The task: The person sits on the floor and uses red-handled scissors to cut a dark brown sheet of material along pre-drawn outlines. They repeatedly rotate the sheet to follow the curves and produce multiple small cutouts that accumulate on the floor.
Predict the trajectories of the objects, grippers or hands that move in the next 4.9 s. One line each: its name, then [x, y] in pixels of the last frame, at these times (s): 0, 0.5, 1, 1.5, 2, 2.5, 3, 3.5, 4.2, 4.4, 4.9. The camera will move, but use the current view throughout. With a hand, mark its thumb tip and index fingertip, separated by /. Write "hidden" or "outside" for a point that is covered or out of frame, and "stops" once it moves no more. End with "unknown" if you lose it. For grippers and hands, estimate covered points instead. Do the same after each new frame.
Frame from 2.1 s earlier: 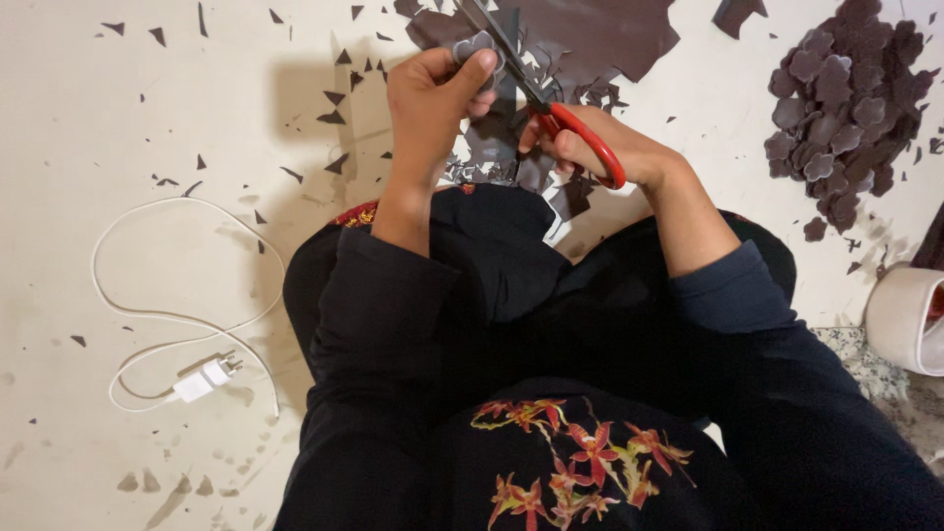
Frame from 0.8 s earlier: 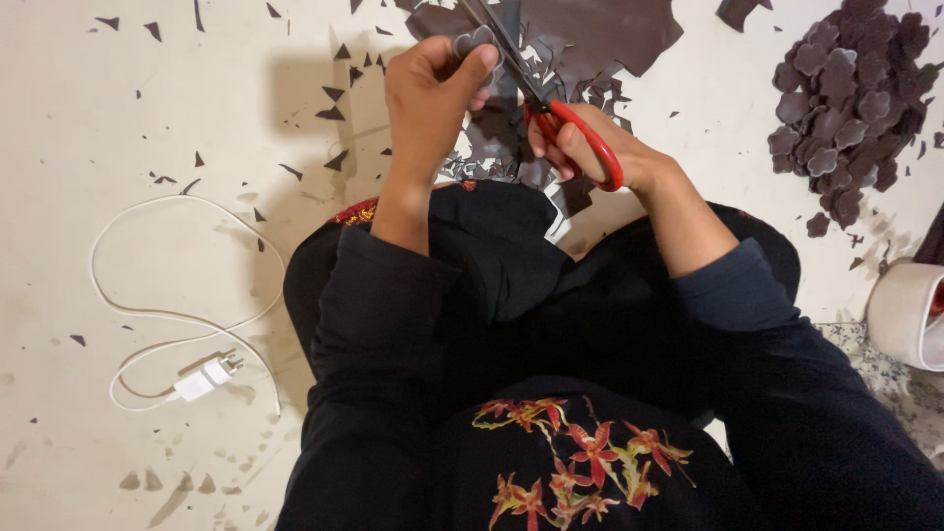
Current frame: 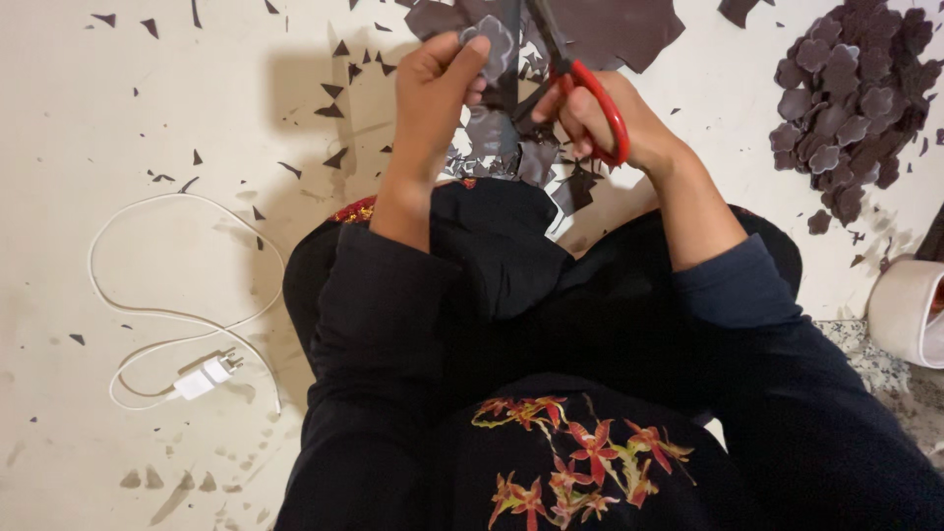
red-handled scissors: [568, 74] [584, 52] [544, 89] [530, 106] [528, 105] [526, 106] [526, 105] [530, 102] [539, 94] stops
small brown flower cutout: [488, 43] [523, 79] [464, 35] [462, 30] [468, 35] stops
left hand: [483, 46]/[486, 61] [526, 91]/[524, 90] [470, 46]/[465, 36] [471, 37]/[464, 28] [477, 39]/[468, 35] [477, 44]/[468, 41] [479, 45]/[469, 45] [481, 45]/[472, 44] [483, 42]/[481, 40] stops
right hand: [568, 90]/[547, 120] [546, 92]/[555, 92] [542, 115]/[524, 118] [536, 139]/[510, 133] [532, 125]/[500, 134] [531, 125]/[498, 135] [536, 130]/[501, 146] [550, 115]/[525, 154] [552, 125]/[521, 128] [554, 125]/[520, 139] [558, 111]/[537, 150]

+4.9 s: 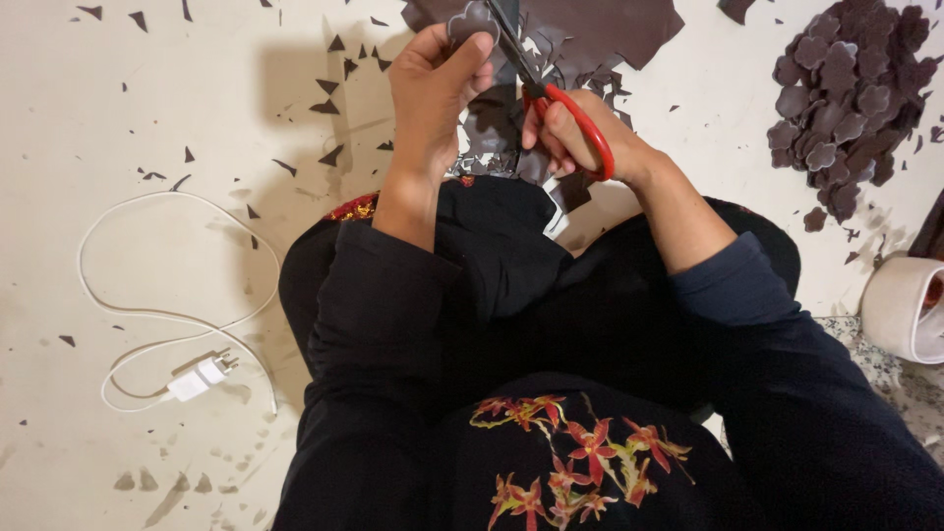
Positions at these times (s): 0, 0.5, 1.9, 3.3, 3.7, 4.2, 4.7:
red-handled scissors: [541, 91] [555, 85] [561, 100] [574, 95] [566, 111] [595, 64] outside
small brown flower cutout: [474, 28] [472, 36] [474, 54] [478, 69] [488, 86] [439, 80] hidden
left hand: [480, 39]/[477, 35] [474, 40]/[477, 40] [481, 47]/[480, 61] [492, 84]/[487, 91] [493, 99]/[489, 105] [460, 86]/[441, 67] outside
right hand: [559, 109]/[537, 149] [565, 122]/[536, 114] [567, 124]/[558, 153] [581, 127]/[551, 135] [571, 149]/[557, 147] [574, 106]/[613, 103] [659, 2]/[646, 20]

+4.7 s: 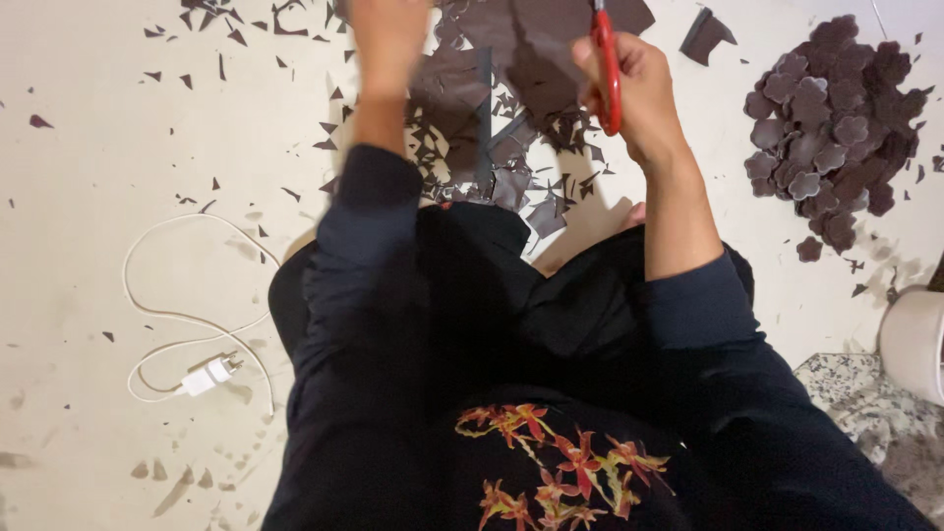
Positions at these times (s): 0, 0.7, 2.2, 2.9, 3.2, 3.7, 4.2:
red-handled scissors: [602, 22] [655, 12] [560, 59] [521, 99] [551, 79] [517, 92] [533, 88]
brown sheet with drawn flower outlines: hidden [461, 67] [420, 93] [419, 67] [471, 119] [482, 105] [427, 71]
left hand: [451, 12]/outside [419, 60]/[411, 76] [435, 131]/[430, 111] [424, 112]/[422, 103] [452, 144]/[458, 123] [452, 131]/[458, 101] [438, 110]/[433, 92]
right hand: [580, 49]/[581, 65] [641, 13]/[636, 4] [549, 87]/[549, 92] [507, 126]/[517, 117] [527, 104]/[544, 103] [512, 125]/[522, 113] [509, 114]/[523, 108]

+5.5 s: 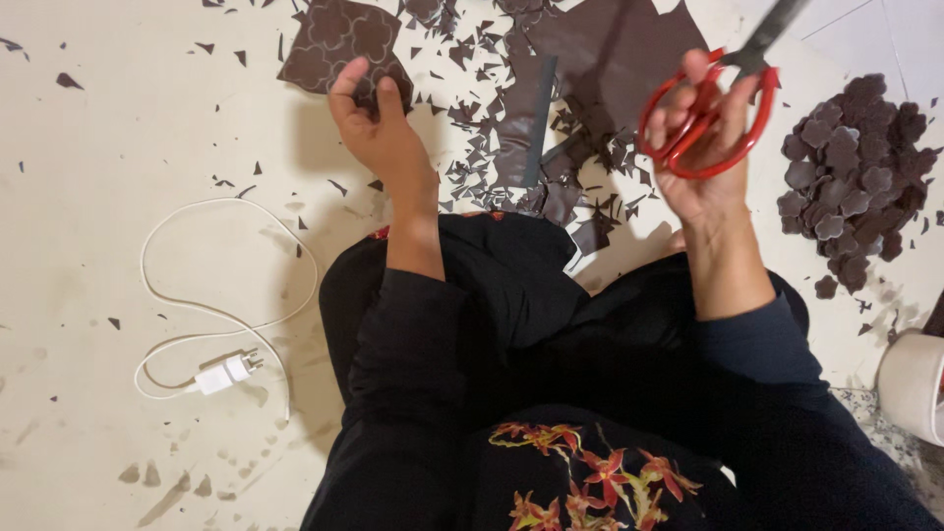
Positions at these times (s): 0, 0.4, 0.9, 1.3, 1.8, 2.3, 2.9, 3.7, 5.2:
red-handled scissors: [737, 71] [694, 103] [582, 174] [574, 177] [572, 177] [571, 173] [575, 171] [575, 171] [616, 169]
brown sheet with drawn flower outlines: [345, 52] [440, 44] [446, 42] [495, 57] [513, 66] [517, 69] [515, 71] [518, 79] [552, 101]
left hand: [388, 82]/[360, 60] [463, 90]/[450, 59] [473, 91]/[457, 48] [501, 113]/[482, 40] [517, 120]/[489, 38] [518, 121]/[486, 38] [517, 121]/[483, 41] [505, 124]/[488, 43] [513, 153]/[526, 86]
right hand: [753, 78]/[688, 77] [691, 140]/[653, 137] [563, 202]/[574, 189] [553, 207]/[560, 187] [558, 198]/[561, 194] [574, 193]/[583, 206] [577, 192]/[590, 203] [581, 189]/[591, 209] [613, 213]/[634, 203]

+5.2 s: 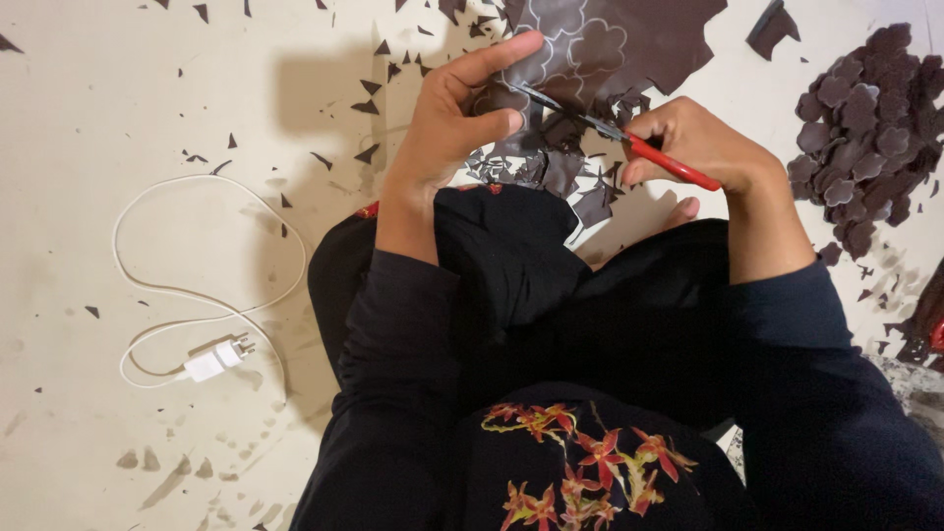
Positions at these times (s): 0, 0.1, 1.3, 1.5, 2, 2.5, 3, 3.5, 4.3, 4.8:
red-handled scissors: [624, 137] [626, 138] [611, 145] [607, 144] [606, 145] [604, 149] [628, 134] [636, 72] [596, 99] [573, 127]
brown sheet with drawn flower outlines: [558, 62] [558, 63] [558, 61] [555, 60] [560, 64] [564, 66] [499, 32] [566, 60] [464, 34] [486, 44]
left hand: [514, 123]/[529, 45] [514, 124]/[528, 47] [520, 127]/[535, 46] [521, 127]/[535, 43] [524, 131]/[537, 49] [523, 135]/[541, 51] [497, 76]/outside [530, 107]/[519, 26] [500, 59]/[490, 60] [518, 71]/[505, 61]
right hand: [620, 186]/[642, 174] [618, 186]/[641, 176] [612, 166]/[625, 188] [609, 163]/[614, 193] [610, 159]/[623, 197] [603, 167]/[612, 196] [638, 161]/[610, 167] [602, 96]/[615, 115] [576, 121]/[575, 124] [560, 154]/[553, 144]

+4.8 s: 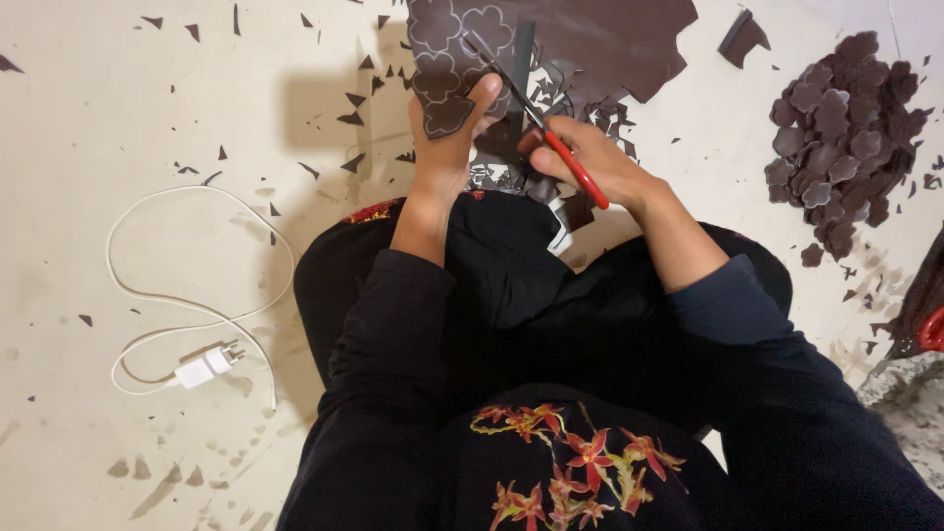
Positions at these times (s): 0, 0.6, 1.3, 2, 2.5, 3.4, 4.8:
red-handled scissors: [546, 133] [551, 132] [568, 134] [564, 145] [562, 142] [568, 144] [587, 91]
brown sheet with drawn flower outlines: [459, 56] [462, 56] [473, 61] [480, 73] [479, 75] [484, 84] [521, 79]
left hand: [490, 81]/[479, 72] [490, 85]/[485, 77] [492, 98]/[486, 90] [498, 114]/[490, 108] [497, 114]/[487, 106] [497, 131]/[488, 110] [492, 90]/[492, 79]
right hand: [532, 159]/[530, 150] [544, 160]/[564, 166] [557, 172]/[574, 164] [559, 171]/[574, 181] [562, 159]/[561, 189] [567, 177]/[585, 182] [556, 111]/[573, 120]

